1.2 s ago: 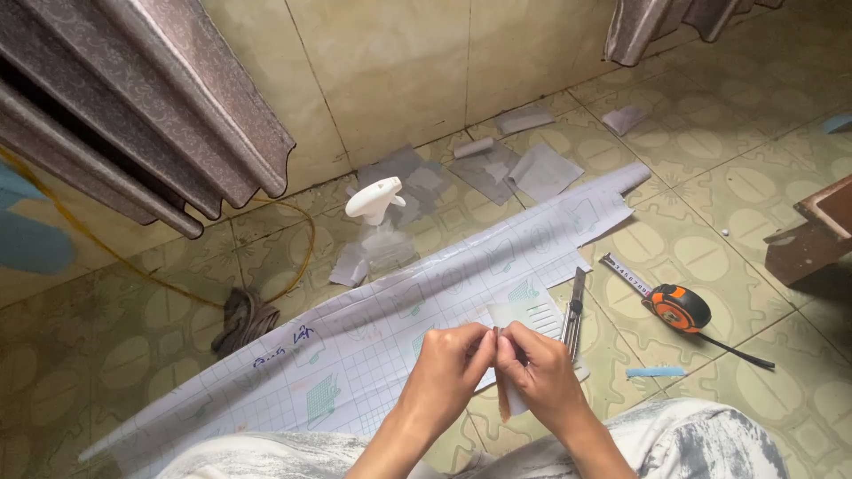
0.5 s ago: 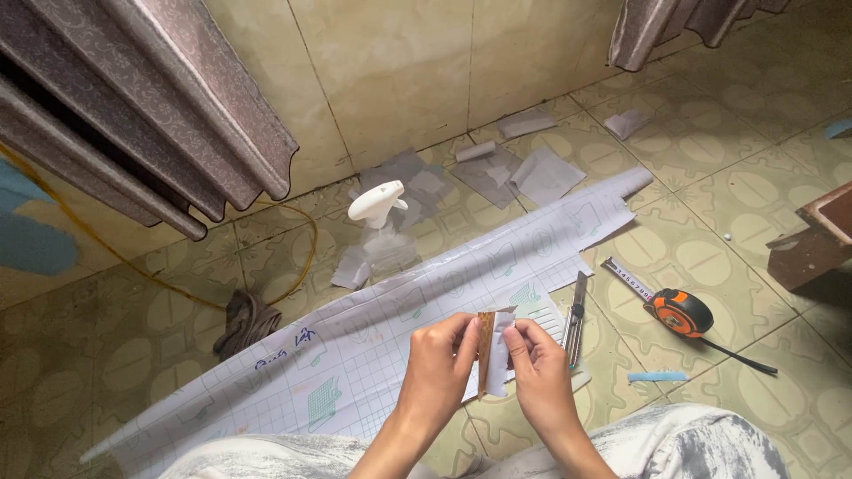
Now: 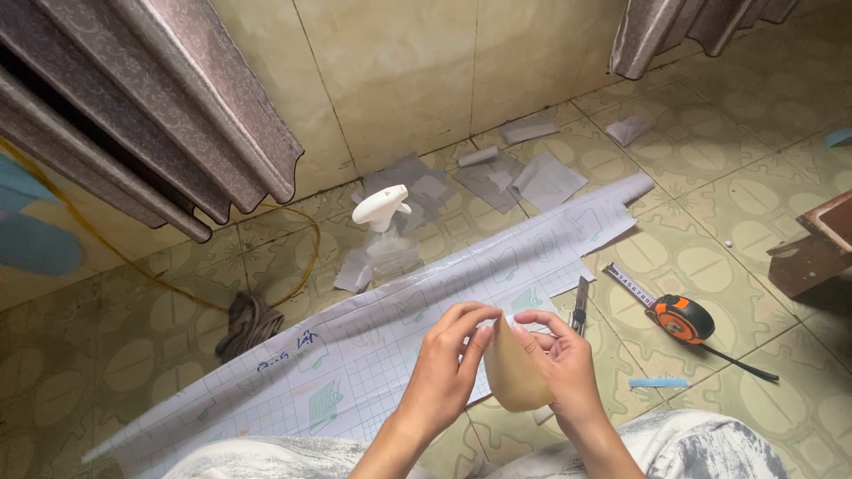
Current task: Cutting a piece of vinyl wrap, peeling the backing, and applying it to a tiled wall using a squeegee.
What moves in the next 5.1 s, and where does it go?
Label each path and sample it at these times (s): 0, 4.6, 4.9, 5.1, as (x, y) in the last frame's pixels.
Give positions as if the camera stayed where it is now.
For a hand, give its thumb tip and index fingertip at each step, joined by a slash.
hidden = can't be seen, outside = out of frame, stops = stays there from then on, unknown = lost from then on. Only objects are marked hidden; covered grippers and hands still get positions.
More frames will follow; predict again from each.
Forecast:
small gold vinyl wrap piece: (514, 367) outside outside outside
left hand: (486, 327)/(505, 318) outside outside outside

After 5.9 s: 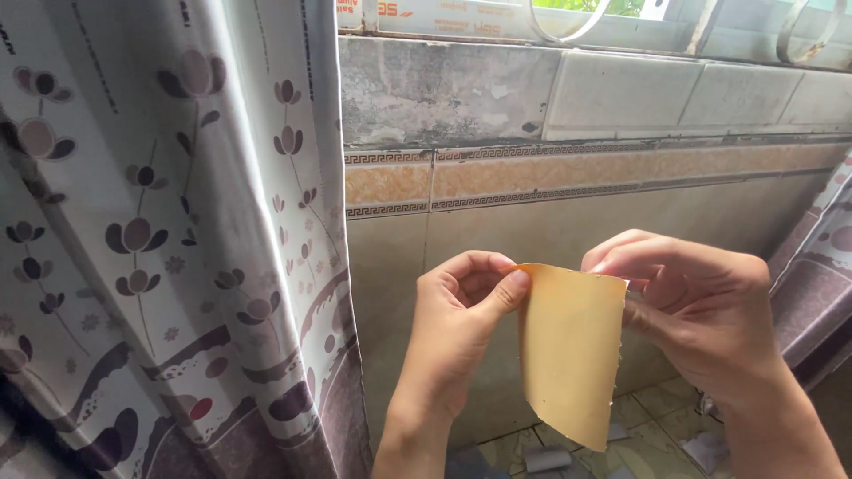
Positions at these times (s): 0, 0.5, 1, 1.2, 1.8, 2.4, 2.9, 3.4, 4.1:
small gold vinyl wrap piece: (572, 353) (555, 337) (567, 370) (571, 348) (574, 344) (589, 347) (556, 330) (540, 320) (556, 341)
left hand: (527, 278)/(516, 277) (531, 296)/(509, 265) (555, 330)/(551, 285) (540, 314)/(529, 308) (544, 326)/(542, 291) (533, 341)/(524, 291) (509, 294)/(509, 291) (512, 293)/(506, 284) (520, 287)/(518, 283)
right hand: (611, 304)/(601, 286) (573, 305)/(570, 293) (563, 316)/(553, 302) (570, 303)/(567, 300) (592, 313)/(585, 309) (611, 315)/(611, 310) (644, 286)/(585, 295) (573, 310)/(566, 274) (600, 323)/(577, 300)

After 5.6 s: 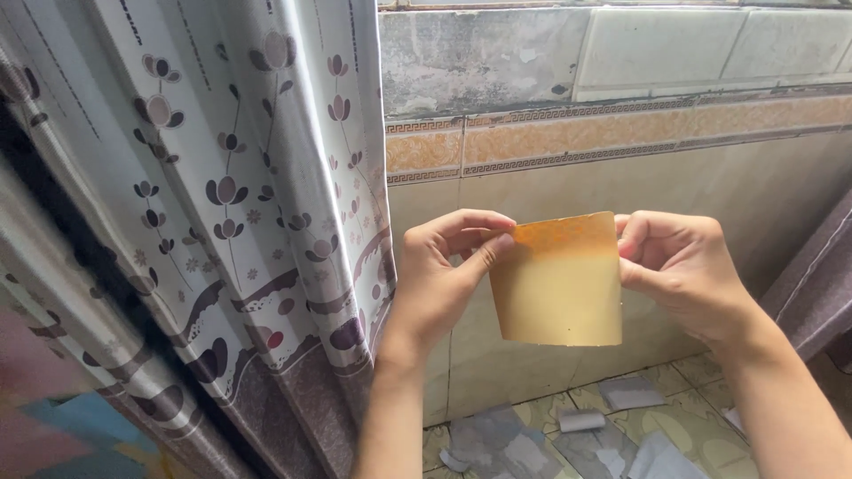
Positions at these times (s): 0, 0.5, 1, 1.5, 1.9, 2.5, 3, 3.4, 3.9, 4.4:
small gold vinyl wrap piece: (558, 281) (539, 284) (540, 270) (542, 255) (536, 264) (535, 292) (561, 294) (564, 295) (524, 257) (502, 222)
left hand: (513, 241)/(514, 231) (505, 247)/(510, 239) (503, 249)/(485, 201) (494, 244)/(504, 236) (498, 242)/(504, 230) (511, 263)/(541, 255) (527, 260)/(548, 262) (523, 263)/(546, 261) (494, 233)/(493, 224) (462, 200)/(467, 202)
right hand: (603, 266)/(621, 270) (578, 262)/(569, 262) (568, 241)/(573, 245) (569, 229)/(585, 232) (556, 224)/(562, 229) (552, 259)/(545, 223) (557, 247)/(564, 248) (557, 249)/(554, 249) (561, 235)/(564, 232) (530, 195)/(539, 204)

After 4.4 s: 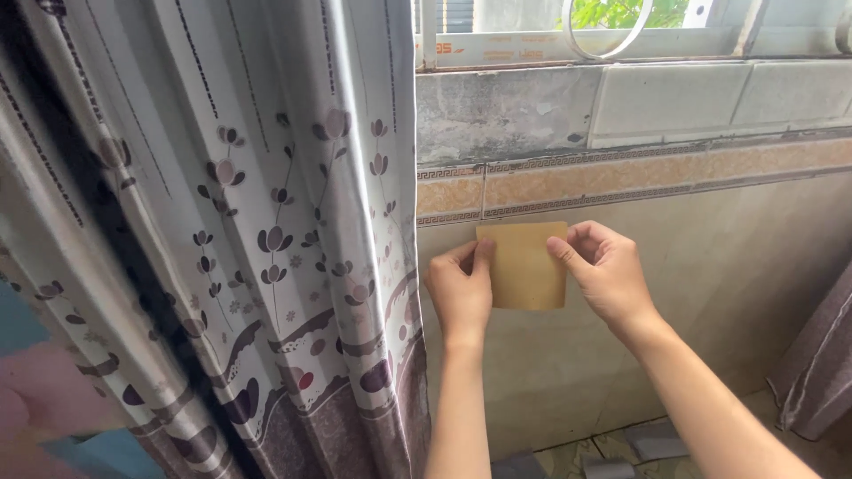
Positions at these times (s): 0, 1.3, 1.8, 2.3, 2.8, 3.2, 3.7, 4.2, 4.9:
right hand: (553, 240)/(561, 248) (551, 225)/(563, 240) (548, 223)/(558, 241) (548, 220)/(555, 236) (547, 230)/(558, 250) (545, 227)/(550, 248) (547, 227)/(550, 243) (546, 231)/(550, 245) (542, 213)/(553, 241)

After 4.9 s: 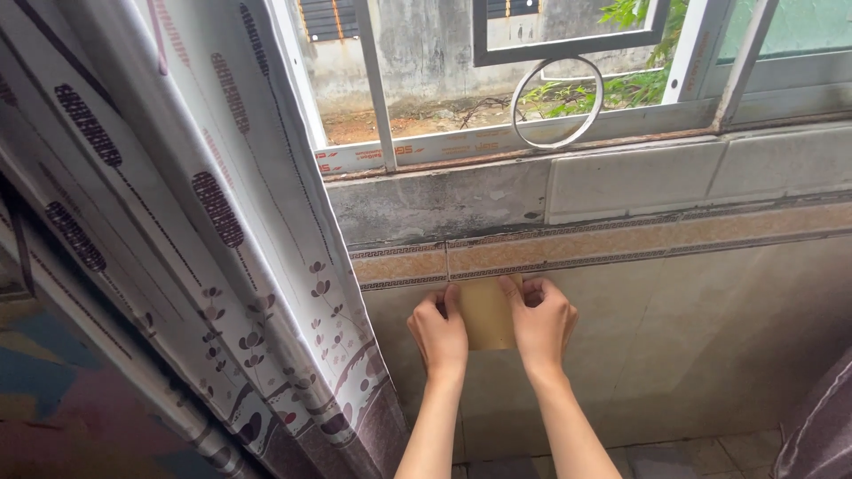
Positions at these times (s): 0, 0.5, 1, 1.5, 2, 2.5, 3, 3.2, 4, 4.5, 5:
left hand: (451, 284)/(457, 300) (452, 281)/(457, 298) (452, 282)/(455, 302) (450, 282)/(453, 300) (447, 286)/(453, 304) (446, 296)/(450, 298) (440, 301)/(449, 295) (442, 299)/(450, 296) (445, 294)/(451, 298) (447, 295)/(449, 301) (451, 286)/(441, 279)

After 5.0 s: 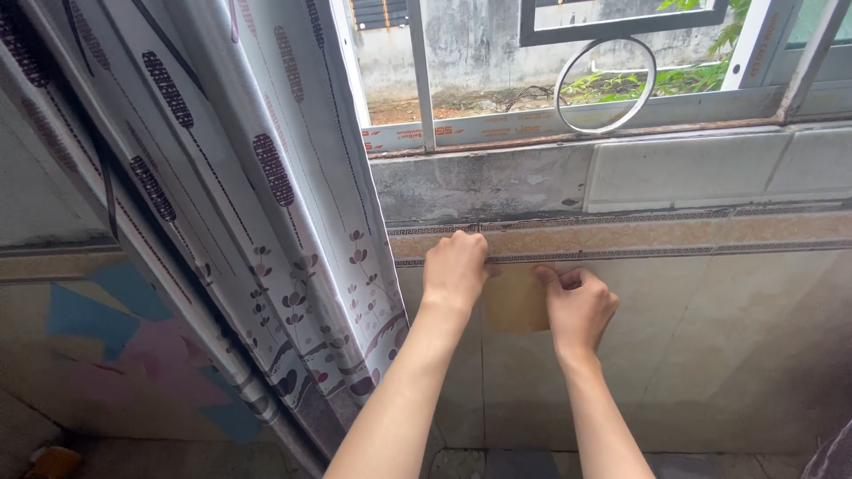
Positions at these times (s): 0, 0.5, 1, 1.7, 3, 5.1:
left hand: (483, 268)/(473, 261) (487, 268)/(477, 256) (485, 266)/(479, 260) (480, 271)/(482, 265) (487, 268)/(472, 276) outside
right hand: (538, 263)/(557, 286) (539, 263)/(558, 286) (508, 277)/(548, 242) (542, 264)/(589, 213) (526, 267)/(522, 211) unknown

